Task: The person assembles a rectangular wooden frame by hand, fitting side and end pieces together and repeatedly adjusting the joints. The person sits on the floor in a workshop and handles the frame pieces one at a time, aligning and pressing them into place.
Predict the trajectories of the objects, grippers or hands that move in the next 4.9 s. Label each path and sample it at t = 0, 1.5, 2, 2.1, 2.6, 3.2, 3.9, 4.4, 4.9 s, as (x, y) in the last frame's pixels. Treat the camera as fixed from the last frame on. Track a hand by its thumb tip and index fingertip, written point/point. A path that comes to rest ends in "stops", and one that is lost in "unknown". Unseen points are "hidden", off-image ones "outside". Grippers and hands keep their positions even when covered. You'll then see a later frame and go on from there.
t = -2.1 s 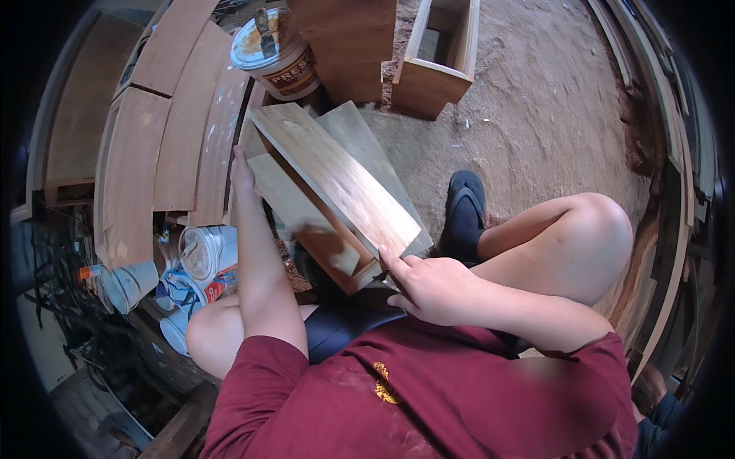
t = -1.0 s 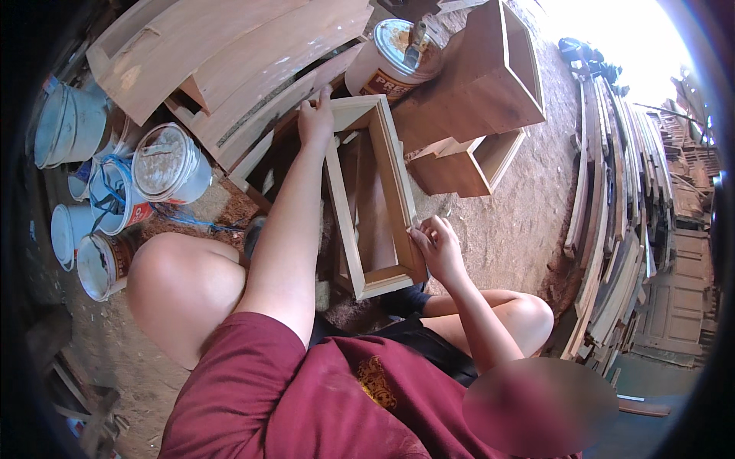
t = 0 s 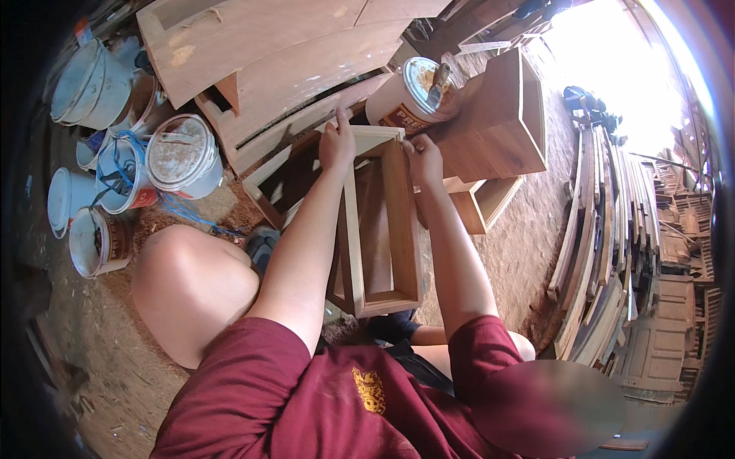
rectangular wooden frame: (373, 220) (358, 211) (349, 210) (358, 210) (337, 199) stops
small piece of sandpaper: (408, 145) (445, 258) hidden hidden hidden (429, 231) (423, 209) (429, 189) (429, 194)
left hand: (342, 108)/(335, 127) (354, 176)/(335, 140) (346, 189)/(345, 161) (358, 187)/(368, 158) (342, 179)/(358, 170) (385, 193)/(364, 170) (385, 190)/(363, 175) (387, 192)/(364, 174) (391, 192)/(366, 173)
right hand: (404, 142)/(412, 145) (433, 269)/(433, 254) (461, 289)/(464, 279) (468, 294)/(471, 284) (456, 289)/(459, 279) (434, 228)/(439, 223) (429, 209)/(417, 206) (427, 193)/(433, 181) (427, 200)/(432, 186)

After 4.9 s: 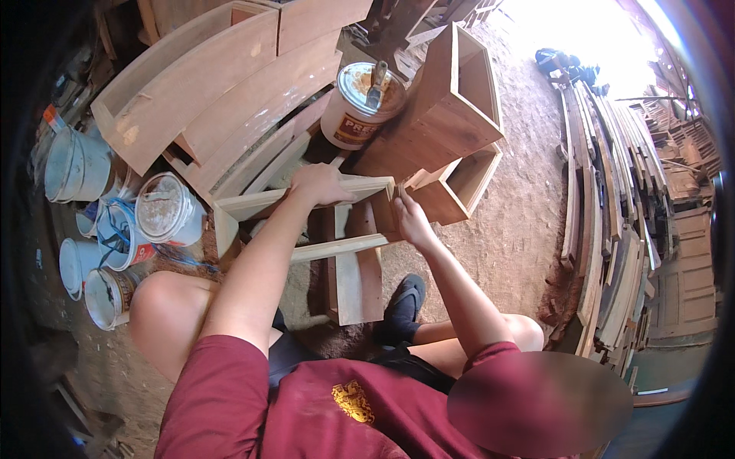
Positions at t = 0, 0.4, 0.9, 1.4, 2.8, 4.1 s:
small piece of sandpaper: (396, 193) (394, 195) hidden hidden (408, 224) (399, 228)
left hand: (353, 201)/(328, 188) (349, 200)/(327, 189) (353, 203)/(336, 175) (353, 197)/(338, 180) (351, 200)/(330, 183) (351, 204)/(345, 186)
right hand: (393, 199)/(399, 184) (393, 204)/(394, 188) (417, 269)/(408, 256) (429, 234)/(422, 224) (413, 225)/(408, 219) (399, 224)/(406, 228)

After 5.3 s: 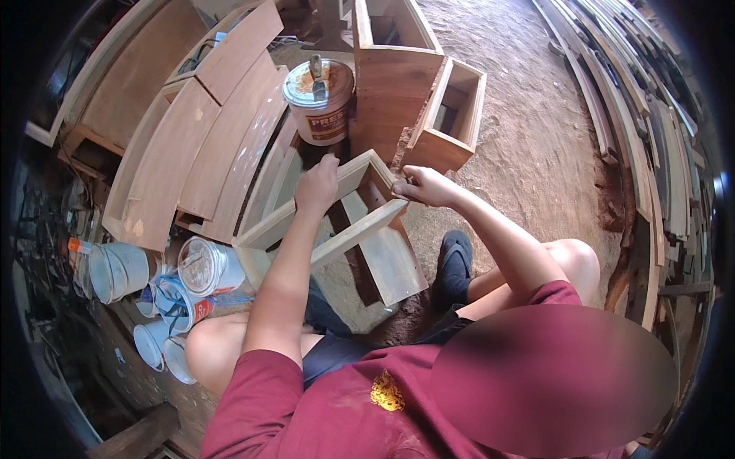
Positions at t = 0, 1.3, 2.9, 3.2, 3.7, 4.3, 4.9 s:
small piece of sandpaper: (400, 184) (410, 184) (411, 181) (409, 183) (412, 184) (408, 181) (388, 146)
left hand: (348, 165)/(337, 158) (362, 180)/(347, 174) (360, 180)/(346, 173) (361, 181)/(347, 173) (361, 180)/(347, 172) (364, 179)/(351, 171) (367, 179)/(353, 170)
right hand: (398, 189)/(413, 186) (403, 192)/(421, 190) (413, 182)/(417, 191) (407, 185)/(420, 193) (405, 187)/(417, 184) (404, 180)/(416, 182) (385, 141)/(395, 147)

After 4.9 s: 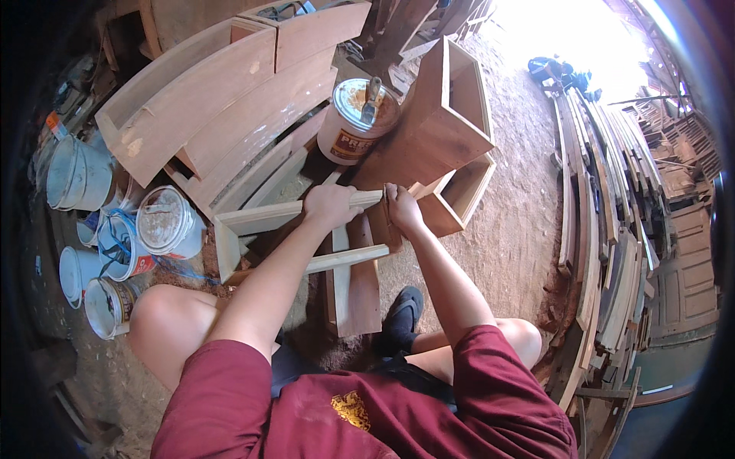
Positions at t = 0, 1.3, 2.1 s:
small piece of sandpaper: (387, 190) (384, 186) (394, 224)
right hand: (389, 185)/(392, 193) (387, 182)/(387, 187) (395, 218)/(397, 223)

